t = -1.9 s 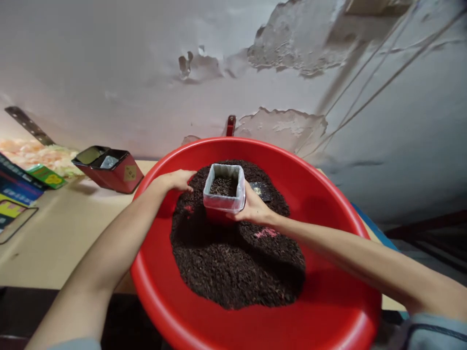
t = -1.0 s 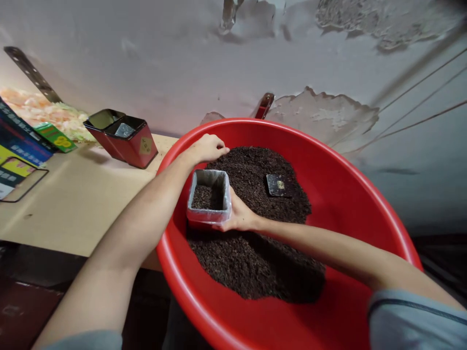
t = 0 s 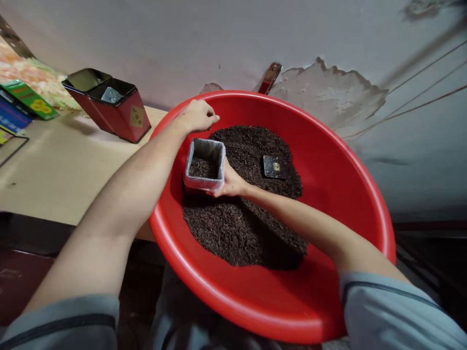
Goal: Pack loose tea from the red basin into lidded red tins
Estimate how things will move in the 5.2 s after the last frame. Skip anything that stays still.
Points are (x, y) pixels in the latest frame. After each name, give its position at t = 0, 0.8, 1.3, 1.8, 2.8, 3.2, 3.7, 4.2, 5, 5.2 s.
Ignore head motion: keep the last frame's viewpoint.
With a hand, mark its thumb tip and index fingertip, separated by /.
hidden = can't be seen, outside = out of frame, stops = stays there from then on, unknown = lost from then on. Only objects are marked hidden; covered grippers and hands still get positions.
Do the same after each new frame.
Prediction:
left hand: (216, 120)/(213, 127) (211, 116)/(212, 122) (205, 118)/(206, 124) (216, 138)/(210, 139) (206, 135)/(204, 137) (216, 137)/(211, 139) (215, 137)/(210, 139) unknown
right hand: (208, 197)/(207, 149) (234, 183)/(234, 182) (206, 105)/(203, 112) (230, 140)/(235, 134) (214, 106)/(213, 110) (228, 149)/(228, 143) (228, 154)/(230, 154) (217, 94)/(213, 98) (230, 191)/(228, 185) (235, 165)/(234, 162)

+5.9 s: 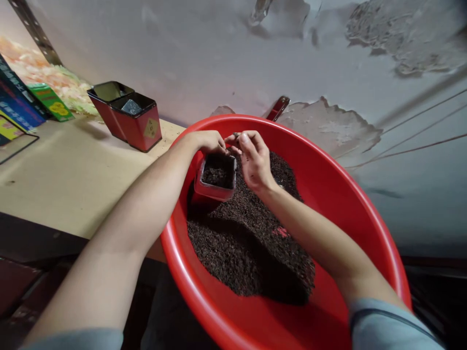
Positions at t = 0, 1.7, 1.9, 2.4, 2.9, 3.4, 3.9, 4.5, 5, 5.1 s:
right hand: (243, 137)/(239, 139) (249, 123)/(236, 140) (259, 120)/(233, 142) (236, 213)/(236, 206) (249, 178)/(251, 192) (247, 119)/(228, 142) (264, 203)/(261, 198) (256, 234)/(241, 210) unknown

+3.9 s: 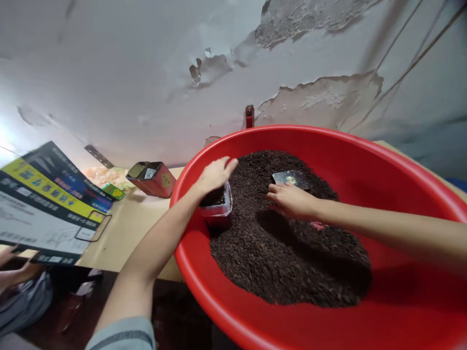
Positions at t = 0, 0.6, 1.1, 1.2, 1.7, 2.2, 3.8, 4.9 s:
red tea tin: (217, 203) (224, 202) (221, 201) (221, 201) (225, 200) (224, 200) (207, 192) (212, 206)
clear plastic liner bag: (219, 199) (222, 198) (217, 196) (216, 195) (222, 195) (221, 196) (205, 187) (212, 199)
left hand: (231, 161)/(226, 160) (234, 186)/(220, 170) (229, 174)/(222, 162) (228, 167)/(224, 159) (234, 221)/(221, 185) (220, 197)/(218, 184) (236, 208)/(246, 207) (203, 189)/(209, 177)
right hand: (269, 203)/(268, 200) (279, 236)/(257, 217) unknown

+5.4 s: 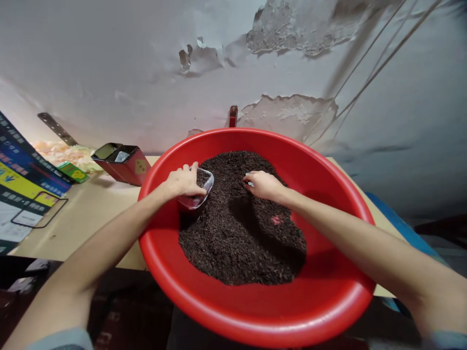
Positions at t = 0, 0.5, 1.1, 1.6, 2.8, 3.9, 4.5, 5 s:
red tea tin: (196, 192) (195, 195) (192, 196) (192, 196) (185, 199) (184, 198) (189, 195) (193, 195)
clear plastic liner bag: (199, 189) (195, 189) (195, 178) (190, 175) (184, 182) (183, 188) (182, 187) (190, 189)
left hand: (205, 193)/(196, 163) (184, 173)/(182, 180) (173, 179)/(175, 173) (162, 174)/(169, 172) (171, 182)/(170, 180) (180, 202)/(192, 167) (175, 195)/(198, 176) (186, 203)/(197, 178)
right hand: (246, 188)/(244, 186) (208, 173)/(207, 180) (214, 176)/(212, 165) (214, 166)/(209, 167) (183, 200)/(181, 182) (189, 184)/(191, 181) (184, 196)/(189, 195) (207, 198)/(196, 198)

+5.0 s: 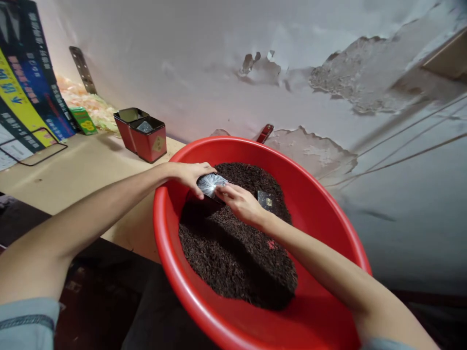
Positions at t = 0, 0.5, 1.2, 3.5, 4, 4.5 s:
red tea tin: (212, 192) (215, 192) (214, 192) outside outside (446, 342)
black tin lid with gold emblem: (266, 200) (267, 199) (259, 176) outside outside hidden
left hand: (204, 197)/(219, 177) (218, 185)/(215, 168) (219, 185)/(207, 171) (429, 321)/outside (456, 344)/outside unknown
right hand: (226, 199)/(213, 196) (274, 204)/(266, 193) (256, 190)/(257, 170) (401, 335)/outside outside (254, 190)/(239, 168)

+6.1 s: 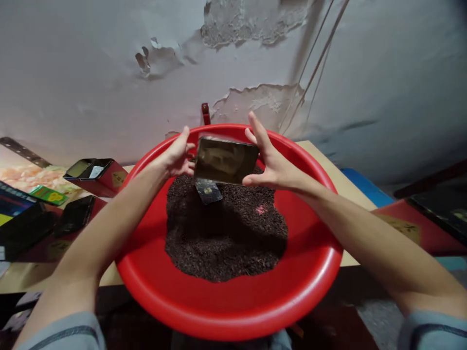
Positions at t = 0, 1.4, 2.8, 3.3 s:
red tea tin: (225, 161) (208, 188) stops
clear plastic liner bag: hidden (201, 187) (213, 183) (210, 176)
right hand: (240, 174)/(242, 123) (209, 185)/(207, 189) (242, 181)/(233, 187) (228, 189)/(220, 168)

